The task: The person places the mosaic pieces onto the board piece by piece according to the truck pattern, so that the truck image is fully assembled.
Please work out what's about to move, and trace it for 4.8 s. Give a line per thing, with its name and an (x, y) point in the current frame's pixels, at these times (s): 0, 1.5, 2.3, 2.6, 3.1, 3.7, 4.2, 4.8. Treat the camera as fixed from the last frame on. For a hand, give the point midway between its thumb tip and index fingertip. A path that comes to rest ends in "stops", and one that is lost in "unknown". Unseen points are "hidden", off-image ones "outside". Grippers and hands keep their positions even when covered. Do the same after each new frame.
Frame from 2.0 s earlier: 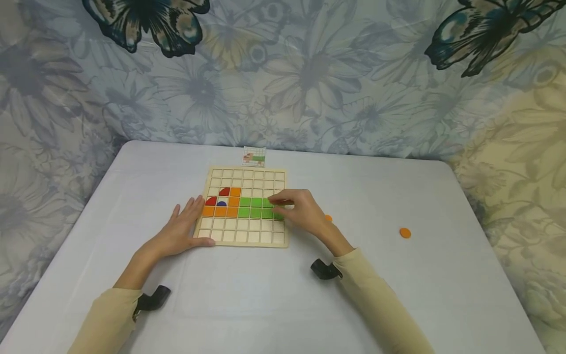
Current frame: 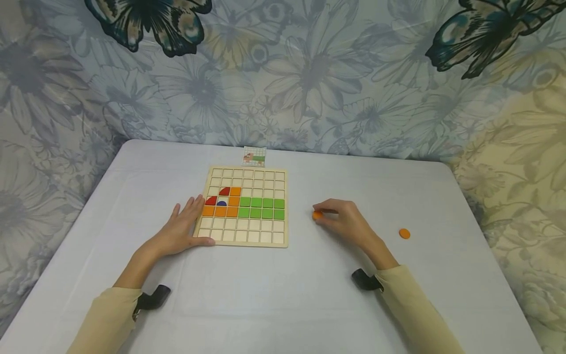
orange round mosaic piece: (317, 215) (235, 218) (218, 223) stops
right hand: (323, 216) (238, 218) (218, 222) (222, 220) (249, 216) (282, 211) (324, 208) (371, 214)

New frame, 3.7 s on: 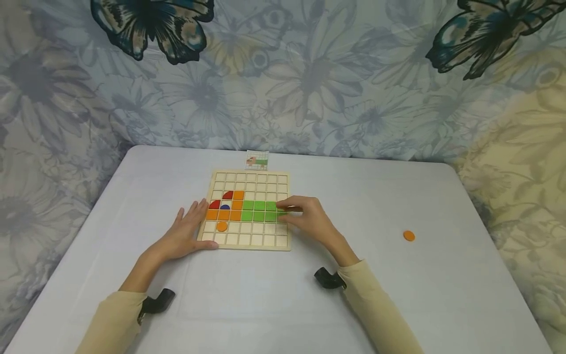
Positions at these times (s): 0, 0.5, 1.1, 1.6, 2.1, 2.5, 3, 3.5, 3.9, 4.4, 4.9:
orange round mosaic piece: (409, 236) (409, 236) hidden hidden (409, 234) (408, 232) (393, 229) (347, 220) (320, 223) (288, 226) (272, 226)
right hand: (285, 213) (326, 210) (373, 216) (413, 230) (419, 236) (418, 234) (401, 230) (356, 224) (326, 225) (293, 228) (278, 227)

